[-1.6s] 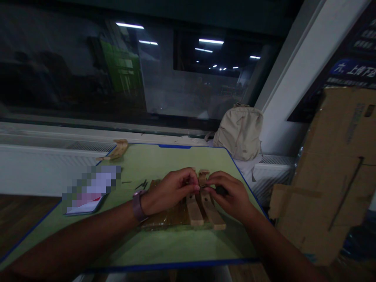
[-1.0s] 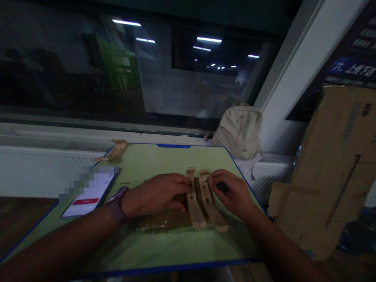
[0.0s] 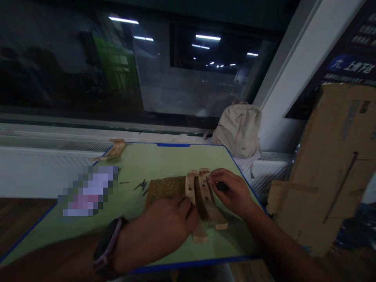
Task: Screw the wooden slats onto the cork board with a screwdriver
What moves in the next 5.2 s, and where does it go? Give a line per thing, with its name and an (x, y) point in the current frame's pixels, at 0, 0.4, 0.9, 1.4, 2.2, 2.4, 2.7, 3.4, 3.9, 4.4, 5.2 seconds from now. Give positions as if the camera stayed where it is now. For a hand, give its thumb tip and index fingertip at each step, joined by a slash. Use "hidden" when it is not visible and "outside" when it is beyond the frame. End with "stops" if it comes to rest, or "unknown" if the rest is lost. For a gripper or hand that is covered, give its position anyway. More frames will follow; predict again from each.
black-handled screwdriver: (222, 186) (228, 183) (226, 183) (223, 184) (223, 185) (223, 185) (222, 186) (221, 186) (217, 184) (207, 186) (195, 186)
curved wooden slat with holes: (192, 204) (170, 188) (191, 199) stops
left hand: (184, 215)/(194, 215) (154, 205)/(171, 206) (182, 209)/(191, 208) (183, 211)/(192, 208) (186, 215)/(194, 206) (186, 211)/(193, 209) (186, 210)/(193, 208) (182, 210)/(191, 211) (181, 210)/(193, 210) (184, 213)/(194, 211) (182, 211)/(195, 208)
right hand: (214, 184)/(209, 184) (218, 181)/(216, 180) (217, 181)/(212, 180) (216, 181)/(211, 182) (215, 183)/(209, 182) (215, 183)/(209, 181) (215, 182)/(208, 182) (214, 184)/(208, 184) (209, 183)/(206, 184) (201, 186)/(197, 187) (193, 186)/(189, 187)

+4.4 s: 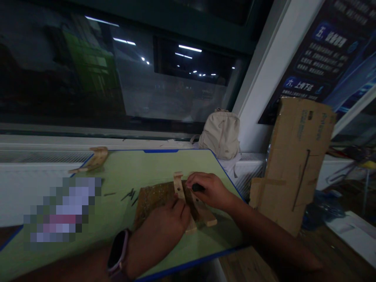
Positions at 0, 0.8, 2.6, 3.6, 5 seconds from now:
black-handled screwdriver: (197, 188) (186, 189) (187, 190) (188, 195) (188, 193)
right hand: (192, 188)/(188, 190) (184, 190)/(180, 191) (184, 193)/(181, 197) (187, 196)/(180, 200) (187, 195)/(179, 197)

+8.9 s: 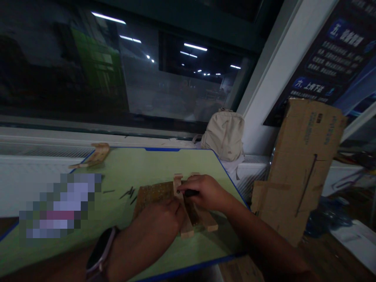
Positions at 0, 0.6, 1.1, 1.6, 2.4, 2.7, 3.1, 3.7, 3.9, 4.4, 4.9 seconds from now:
black-handled screwdriver: (190, 193) (206, 176) (219, 170) (194, 178) (188, 180) (185, 177) (180, 176) (188, 173) stops
left hand: (186, 218)/(188, 213) (173, 214)/(184, 217) (172, 213)/(181, 216) (171, 213)/(184, 212) (174, 210)/(184, 212) (175, 216)/(184, 211) (178, 231)/(186, 215) (177, 227)/(188, 213) (180, 226)/(187, 214) stops
right hand: (188, 196)/(177, 193) (196, 181)/(189, 179) (230, 159)/(216, 163) (198, 177)/(193, 175) (190, 180)/(182, 167) (186, 179)/(175, 160) (185, 177)/(180, 164) (195, 171)/(193, 162) (188, 174)/(197, 162) (187, 176)/(191, 161) (193, 172)/(186, 156)

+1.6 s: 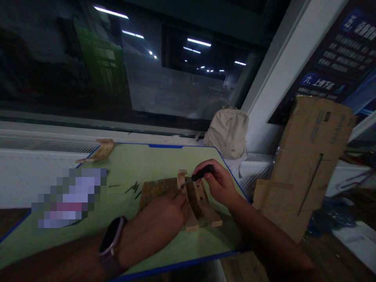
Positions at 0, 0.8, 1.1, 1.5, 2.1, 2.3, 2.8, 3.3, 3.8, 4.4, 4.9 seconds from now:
black-handled screwdriver: (199, 175) (193, 176) (190, 173) (185, 172) (193, 169) (193, 172) (193, 169) (192, 169) (194, 170) (200, 176) (202, 179)
left hand: (176, 208)/(188, 208) (179, 205)/(188, 208) (179, 211)/(187, 206) (183, 226)/(190, 210) (182, 222)/(192, 209) (184, 221)/(191, 209) (184, 221)/(192, 210) (185, 220)/(191, 212) stops
right hand: (203, 173)/(198, 172) (195, 176)/(187, 163) (191, 175)/(181, 156) (190, 173)/(186, 161) (200, 167)/(198, 159) (193, 170)/(202, 159) (192, 172)/(196, 158) (198, 168)/(191, 153) (199, 168)/(196, 157) (208, 177)/(212, 162) (207, 180)/(204, 170)

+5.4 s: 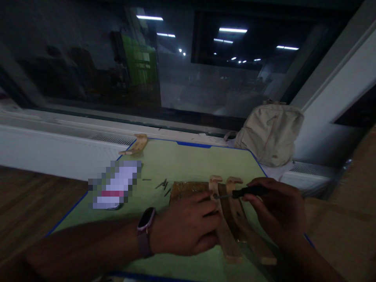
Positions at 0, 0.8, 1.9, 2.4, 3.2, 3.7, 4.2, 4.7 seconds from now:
black-handled screwdriver: (242, 192) (240, 190) (237, 184) (240, 184) (230, 202) (221, 202) (227, 199) (250, 180)
right hand: (244, 195)/(256, 185) (248, 192)/(252, 177) (240, 183)/(249, 171) (246, 187)/(260, 175) (246, 187)/(243, 173) (223, 211)/(217, 204) (233, 202)/(223, 198) (253, 186)/(245, 178)

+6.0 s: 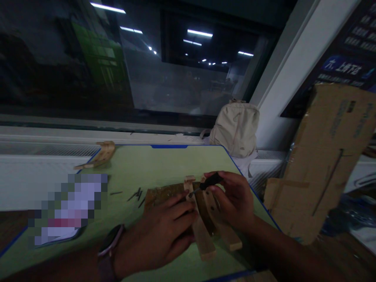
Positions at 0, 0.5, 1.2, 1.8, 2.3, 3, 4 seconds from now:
right hand: (212, 188)/(220, 176) (211, 188)/(210, 175) (212, 179)/(212, 167) (210, 182)/(216, 173) (213, 184)/(217, 177) (216, 182)/(210, 171) (213, 184)/(216, 175)

